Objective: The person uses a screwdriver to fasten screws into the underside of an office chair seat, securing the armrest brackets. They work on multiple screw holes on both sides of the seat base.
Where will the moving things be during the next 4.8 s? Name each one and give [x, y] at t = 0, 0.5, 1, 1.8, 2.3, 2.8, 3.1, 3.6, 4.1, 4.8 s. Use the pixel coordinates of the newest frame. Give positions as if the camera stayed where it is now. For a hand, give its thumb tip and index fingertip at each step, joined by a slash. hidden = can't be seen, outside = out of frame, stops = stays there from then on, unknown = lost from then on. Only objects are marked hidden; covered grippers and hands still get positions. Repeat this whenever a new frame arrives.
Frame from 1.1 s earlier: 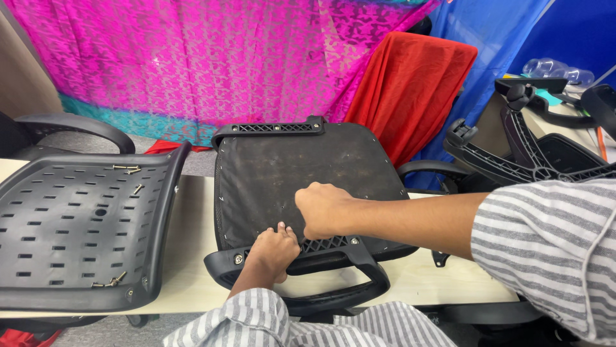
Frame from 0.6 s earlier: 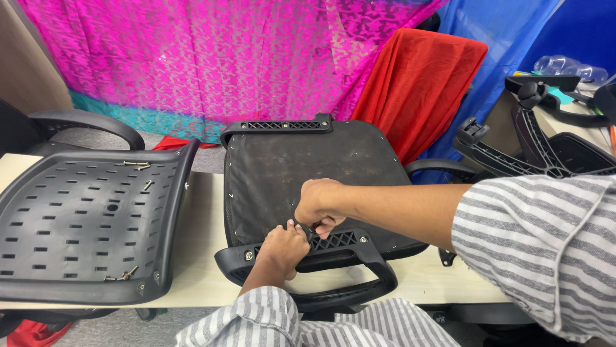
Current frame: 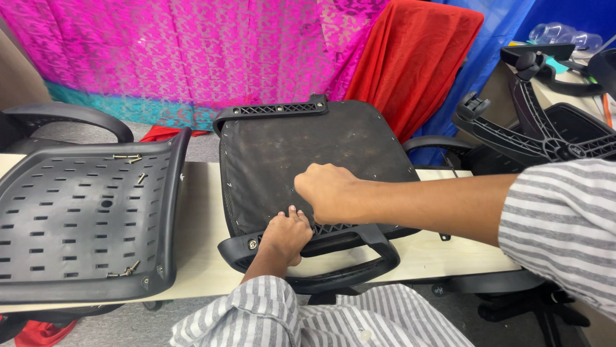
black chair seat with armrests: [314, 172] [314, 172] [314, 172] [314, 172] [314, 172] [314, 172] [314, 172] [327, 172] [334, 173] [335, 173]
red and black screwdriver: hidden hidden hidden hidden hidden [322, 208] [347, 214] [457, 197] [447, 202] [449, 214]
left hand: [287, 250]/[298, 212] [286, 250]/[298, 212] [286, 246]/[297, 211] [284, 251]/[295, 214] [286, 252]/[295, 219] [285, 253]/[295, 213] [303, 260]/[294, 214] [246, 202]/[227, 218] [252, 184]/[228, 216] [242, 174]/[237, 207]
right hand: [324, 216]/[319, 200] [320, 213]/[327, 201] [328, 215]/[320, 205] [326, 212]/[323, 201] [309, 214]/[323, 206] [322, 204]/[329, 201] [352, 209]/[359, 215] [440, 187]/[439, 200] [436, 193]/[429, 205] [440, 207]/[433, 217]

